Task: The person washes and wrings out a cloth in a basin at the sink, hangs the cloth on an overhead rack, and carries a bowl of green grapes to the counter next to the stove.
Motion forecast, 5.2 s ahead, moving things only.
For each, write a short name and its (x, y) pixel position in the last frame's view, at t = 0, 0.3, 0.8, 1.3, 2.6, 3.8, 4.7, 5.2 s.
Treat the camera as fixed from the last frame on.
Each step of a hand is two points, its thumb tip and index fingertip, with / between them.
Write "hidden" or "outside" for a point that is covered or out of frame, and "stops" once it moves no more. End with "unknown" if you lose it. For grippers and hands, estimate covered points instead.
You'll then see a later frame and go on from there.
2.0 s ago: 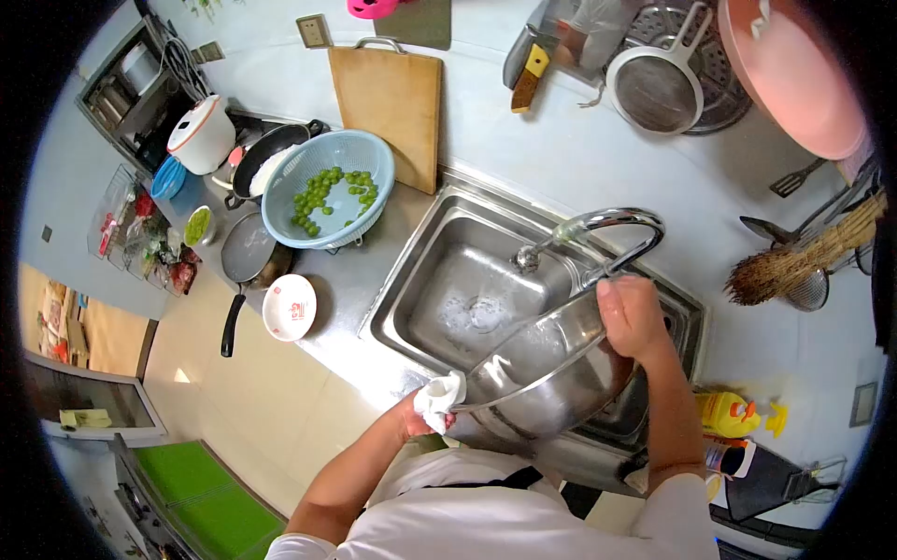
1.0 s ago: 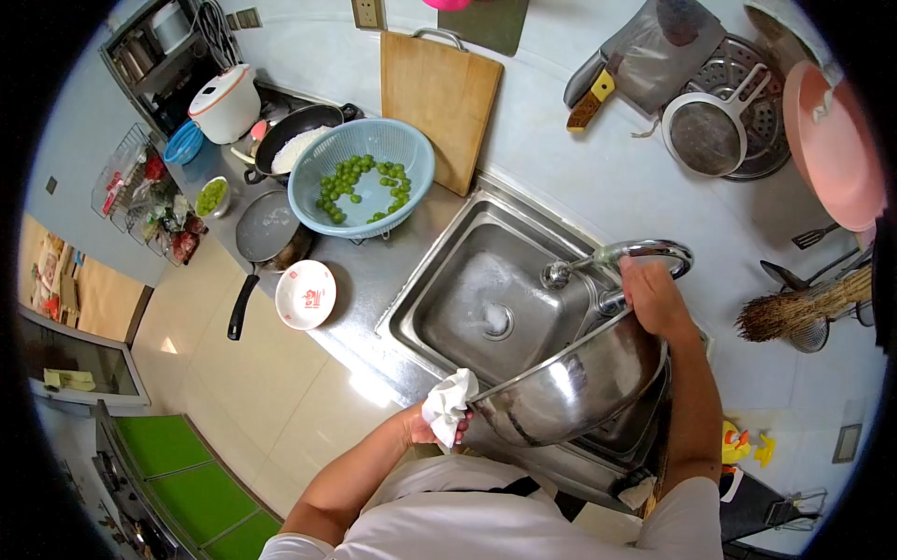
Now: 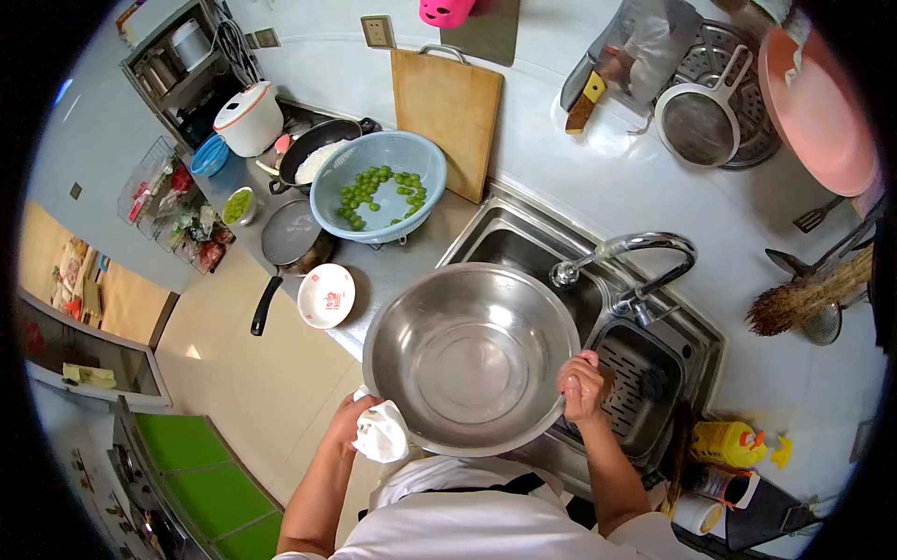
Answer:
large stainless steel basin: (471, 360) (436, 351) (417, 352) (421, 354) (422, 355) (425, 370) (253, 493) outside
white cloth: (381, 431) (377, 439) (377, 447) (379, 447) (378, 446) (395, 463) outside outside
blue colander of green grapes: (378, 188) (378, 188) (378, 188) (378, 182) (423, 353) (428, 369) (259, 488) outside
left hand: (377, 397)/(383, 392) (366, 407)/(368, 401) (361, 417)/(363, 410) (361, 417)/(363, 411) (356, 420)/(358, 417) (371, 437)/(371, 431) (265, 552)/(265, 541) outside
right hand: (572, 374)/(570, 386) (550, 333)/(544, 343) (419, 206)/(421, 215) (433, 203)/(429, 208) (498, 345)/(521, 334) (510, 394)/(508, 392) (335, 501)/(338, 489) (231, 535)/(237, 535)

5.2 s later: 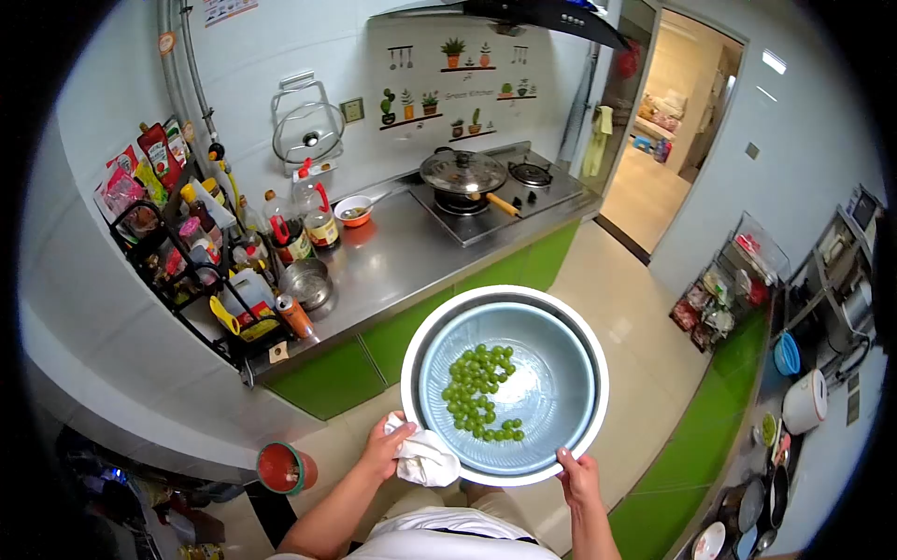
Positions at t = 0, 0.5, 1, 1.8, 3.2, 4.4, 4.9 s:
large stainless steel basin: (505, 385) (422, 277) (398, 246) hidden hidden hidden hidden
white cloth: (425, 456) (391, 362) (371, 312) (511, 452) outside outside outside
blue colander of green grapes: (506, 388) (422, 277) (398, 246) hidden hidden hidden hidden
left hand: (411, 424)/(409, 415) (376, 337)/(365, 325) (360, 290)/(350, 281) (542, 429)/(542, 435) outside outside outside
right hand: (563, 447)/(560, 454) (470, 310)/(470, 318) (435, 272)/(433, 283) (557, 477)/(556, 471) outside unknown

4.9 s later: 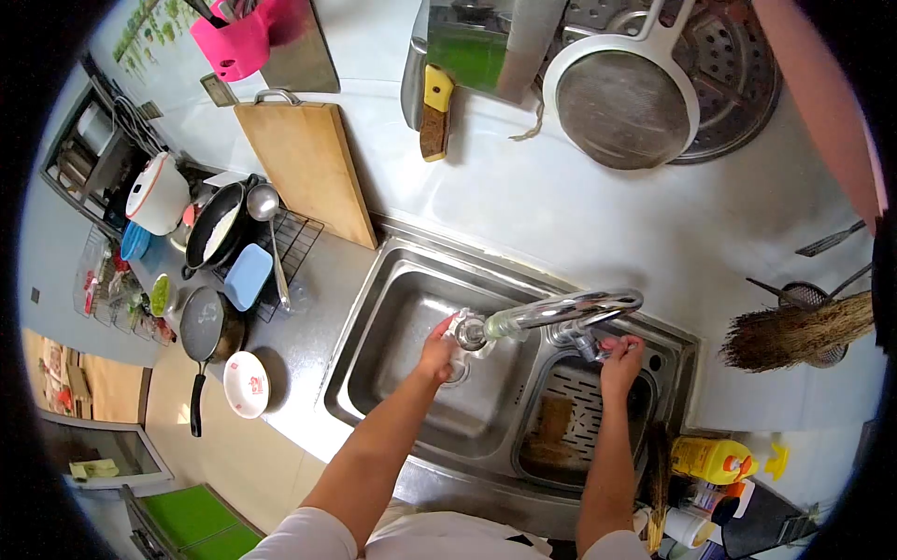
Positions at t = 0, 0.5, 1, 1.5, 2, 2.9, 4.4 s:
white cloth: (457, 336) (468, 359) (466, 350) (464, 341) (449, 342) (457, 341) (467, 354)
left hand: (462, 336)/(460, 310) (461, 341)/(463, 327) (453, 327)/(469, 327) (454, 327)/(467, 327) (429, 315)/(448, 314) (431, 333)/(433, 332) (460, 346)/(461, 328)
right hand: (623, 335)/(623, 336) (489, 341)/(492, 330) (453, 339)/(463, 330) (466, 327)/(465, 316) (448, 332)/(448, 319) (494, 316)/(488, 318) (481, 349)/(483, 338)

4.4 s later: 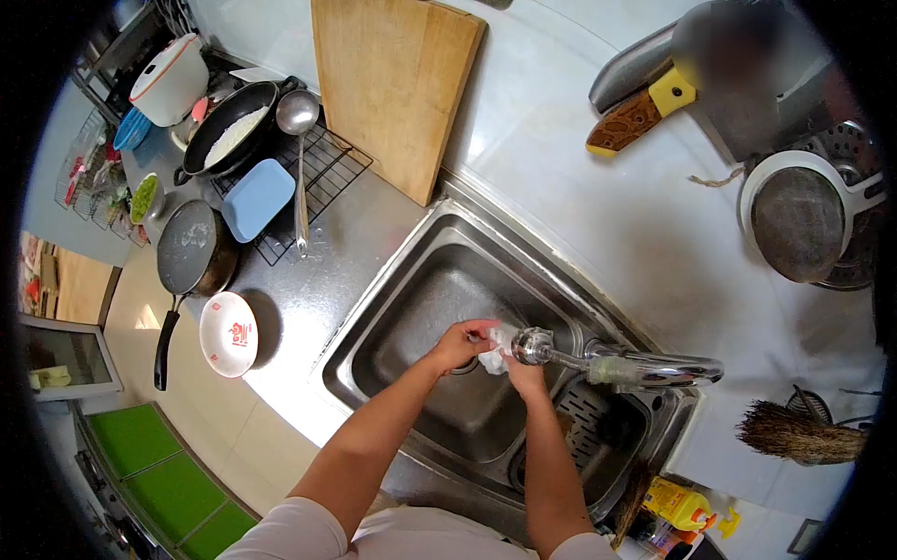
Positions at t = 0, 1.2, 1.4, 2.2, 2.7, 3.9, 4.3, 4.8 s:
white cloth: (495, 351) (526, 369) (524, 369) (484, 337) (473, 340) (495, 341) stops
left hand: (495, 344)/(498, 323) (430, 305)/(434, 313) (467, 324)/(469, 326) (453, 317)/(468, 307) (425, 305)/(453, 312) (491, 325)/(509, 331) (492, 325)/(512, 329) (493, 321)/(503, 323)
right hand: (507, 348)/(511, 336) (543, 359)/(544, 348) (539, 361)/(544, 356) (536, 334)/(527, 325) (524, 312)/(504, 309) (485, 329)/(487, 329) (517, 304)/(511, 308) (576, 396)/(595, 381)

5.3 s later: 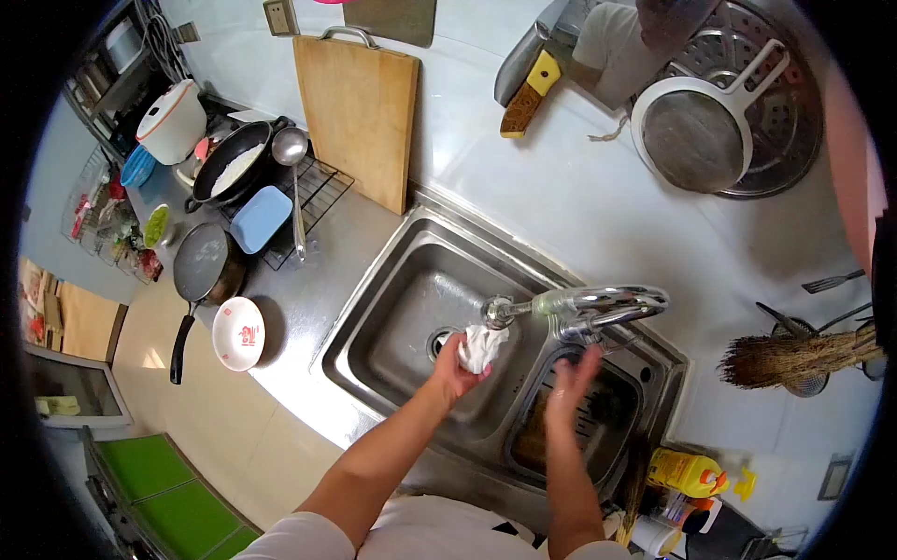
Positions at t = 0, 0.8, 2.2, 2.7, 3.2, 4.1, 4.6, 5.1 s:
white cloth: (481, 347) (487, 390) (472, 387) (449, 375) (461, 385) (455, 449) (467, 415) (489, 392)
left hand: (467, 335)/(477, 329) (449, 358)/(482, 359) (438, 362)/(462, 367) (346, 319)/(379, 334) (376, 325)/(382, 332) (455, 403)/(455, 408) (436, 379)/(440, 368) (372, 296)/(386, 279)
right hand: (563, 358)/(593, 342) (490, 365)/(482, 366) (489, 384)/(490, 357) (515, 400)/(531, 383) (554, 417)/(565, 395) (499, 454)/(535, 466) (556, 390)/(555, 381) (653, 393)/(651, 392)

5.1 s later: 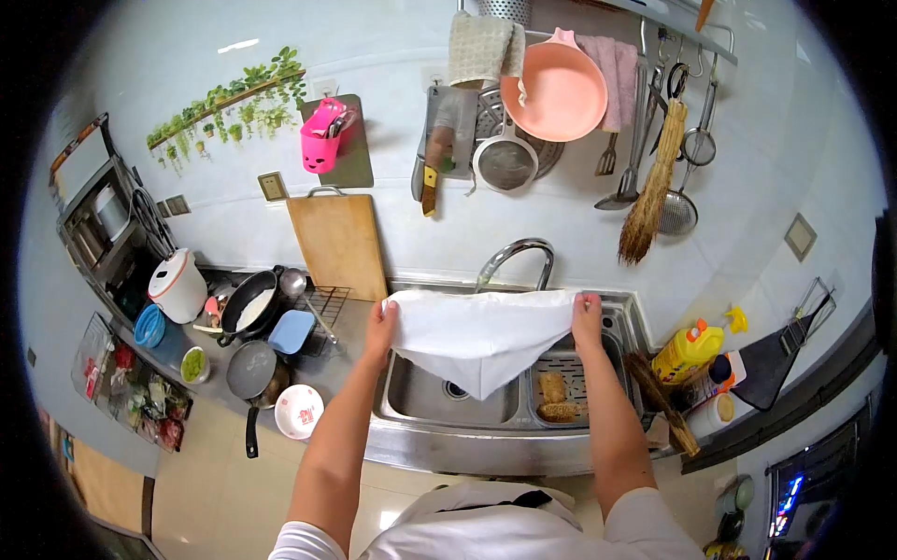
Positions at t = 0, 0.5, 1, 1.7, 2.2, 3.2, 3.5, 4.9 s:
white cloth: (479, 336) (481, 353) (478, 356) (465, 361) (471, 357) (431, 362) (460, 381) (452, 358)
left hand: (395, 299)/(398, 298) (418, 349)/(413, 336) (416, 358)/(408, 312) (394, 349)/(398, 335) (396, 333)/(406, 337) (428, 359)/(438, 351) (458, 367)/(472, 365) (429, 319)/(442, 310)
right hand: (578, 292)/(580, 296) (554, 333)/(555, 319) (550, 334)/(554, 296) (544, 360)/(545, 352) (526, 336)/(516, 332) (471, 361)/(486, 353) (469, 362)/(462, 366) (490, 373)/(502, 333)

